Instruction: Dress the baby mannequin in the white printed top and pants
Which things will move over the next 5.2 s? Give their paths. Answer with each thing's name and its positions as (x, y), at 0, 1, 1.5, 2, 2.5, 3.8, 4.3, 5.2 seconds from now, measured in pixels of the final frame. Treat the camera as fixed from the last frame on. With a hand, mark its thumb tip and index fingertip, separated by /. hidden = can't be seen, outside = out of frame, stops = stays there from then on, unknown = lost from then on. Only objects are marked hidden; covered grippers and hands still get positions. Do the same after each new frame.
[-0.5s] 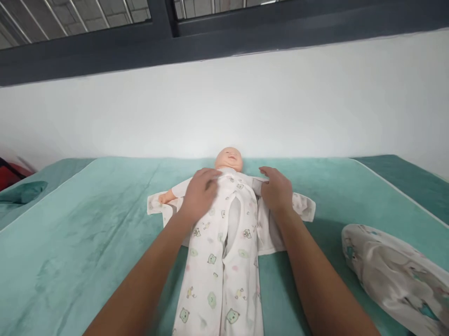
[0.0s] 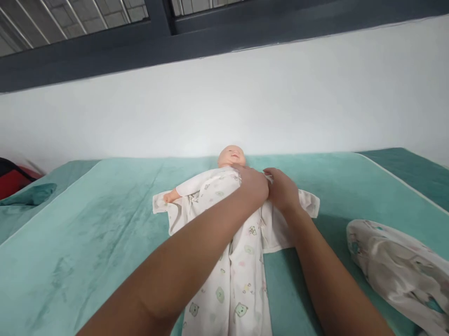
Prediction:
white pants with green prints: (235, 266) (235, 266) (213, 257) (213, 268) (214, 296) (213, 325) (214, 327) outside
white top with green prints: (275, 229) (269, 231) (264, 232) stops
left hand: (259, 195)/(261, 180) (253, 186)/(252, 177) (208, 190)/(202, 184) (208, 191)/(200, 205) (202, 233)/(197, 224) (195, 294)/(185, 284) outside/(201, 310) outside

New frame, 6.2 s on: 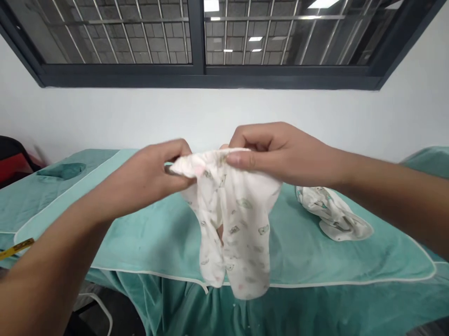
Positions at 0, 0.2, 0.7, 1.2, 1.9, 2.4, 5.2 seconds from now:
baby mannequin: (228, 176) (228, 176) (228, 176) (229, 179) (187, 162) (159, 167) (159, 167)
white pants with green prints: (234, 215) (209, 190) (195, 205) (189, 205) (189, 205) (189, 205) hidden
left hand: (195, 175)/(187, 172) (180, 156)/(162, 139) (186, 184)/(183, 181) (223, 186)/(221, 186) (177, 162)/(185, 170) unknown
right hand: (227, 160)/(238, 169) (206, 120)/(215, 138) (211, 162)/(206, 161) (229, 159)/(236, 158) (193, 142)/(193, 144) (187, 152)/(189, 155) unknown

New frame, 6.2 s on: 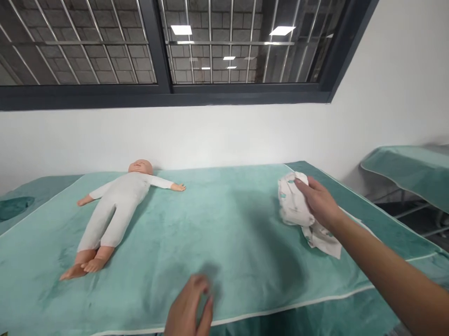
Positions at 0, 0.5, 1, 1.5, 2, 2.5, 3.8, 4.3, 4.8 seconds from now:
white top with teal prints: (305, 210) (273, 224) (237, 198) (220, 210) (212, 215) (222, 232) (215, 220) (220, 219) (219, 216)
white pants with teal prints: hidden hidden (260, 226) (297, 220) stops
left hand: (218, 285)/(220, 274) (237, 233)/(239, 218) (202, 185)/(207, 185) (201, 193)/(210, 192) (177, 202)/(182, 197) (170, 202)/(170, 197) (204, 202)/(200, 195) (203, 202)/(200, 195) (202, 202)/(197, 190)
right hand: (295, 182)/(291, 186) (253, 247)/(241, 233) (280, 230)/(273, 231) (233, 218)/(231, 203) (255, 194)/(243, 187) (263, 194)/(254, 189) (217, 201)/(218, 192) (258, 199)/(255, 196) (261, 188)/(263, 192)

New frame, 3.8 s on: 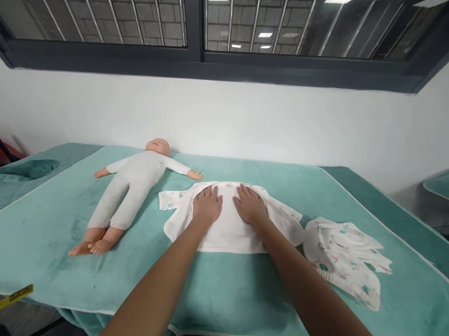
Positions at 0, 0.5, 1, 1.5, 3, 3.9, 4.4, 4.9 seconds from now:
left hand: (220, 197)/(216, 187) (219, 197)/(216, 188) (218, 197)/(214, 182) (218, 196)/(217, 191) (226, 207)/(222, 196) (223, 195)/(221, 186) (224, 203)/(221, 192) (225, 225)/(221, 209)
right hand: (236, 198)/(237, 188) (288, 207)/(282, 201) (292, 193)/(293, 198) (244, 206)/(239, 198) (231, 205)/(238, 193) (231, 195)/(236, 185) (232, 200)/(236, 189) (230, 222)/(234, 206)

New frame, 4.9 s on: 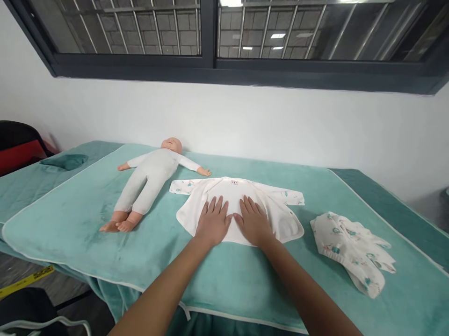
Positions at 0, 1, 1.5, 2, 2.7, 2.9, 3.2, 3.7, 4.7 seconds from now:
baby mannequin: (157, 167) (155, 167) (159, 167) (164, 164) (244, 199) (241, 204) (242, 207) (248, 206) (249, 202)
white top with teal prints: (236, 211) (236, 211) (236, 211) (236, 211) (236, 211) (236, 211) (214, 220) (216, 218) (215, 214)
left hand: (232, 217)/(228, 203) (141, 176)/(139, 176) (144, 164)/(155, 171) unknown
right hand: (236, 214)/(241, 200) (184, 191)/(186, 186) (167, 149)/(175, 151) (164, 141)/(165, 141) (242, 169)/(249, 163) (218, 176)/(221, 172) (203, 186)/(207, 186) (211, 181)/(216, 181) (271, 192)/(270, 204)

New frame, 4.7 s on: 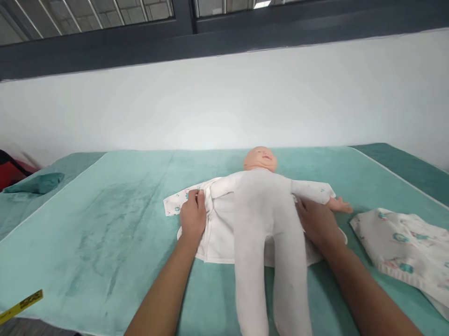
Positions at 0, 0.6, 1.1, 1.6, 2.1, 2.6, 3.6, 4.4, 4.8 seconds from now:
baby mannequin: (264, 205) (254, 200) (252, 203) (251, 203) (251, 201) (249, 207) (229, 194) (240, 208) (240, 208)
white top with teal prints: (224, 226) (219, 220) (239, 218) (235, 216) (232, 215) (291, 232) (283, 214) (249, 211) (252, 207)
left hand: (201, 194)/(202, 196) (227, 177)/(228, 178) (225, 208)/(229, 205) (182, 215)/(186, 206) (186, 214)/(186, 202) (285, 185)/(290, 165) (264, 184)/(269, 179) (237, 173)/(245, 175) (248, 206)/(244, 200)
right hand: (294, 193)/(293, 207) (272, 197)/(267, 190) (272, 197)/(267, 190) (273, 200)/(267, 190) (274, 200)/(267, 188) (276, 203)/(265, 185) (324, 180)/(312, 183) (307, 234)/(278, 210) (273, 251)/(272, 235)

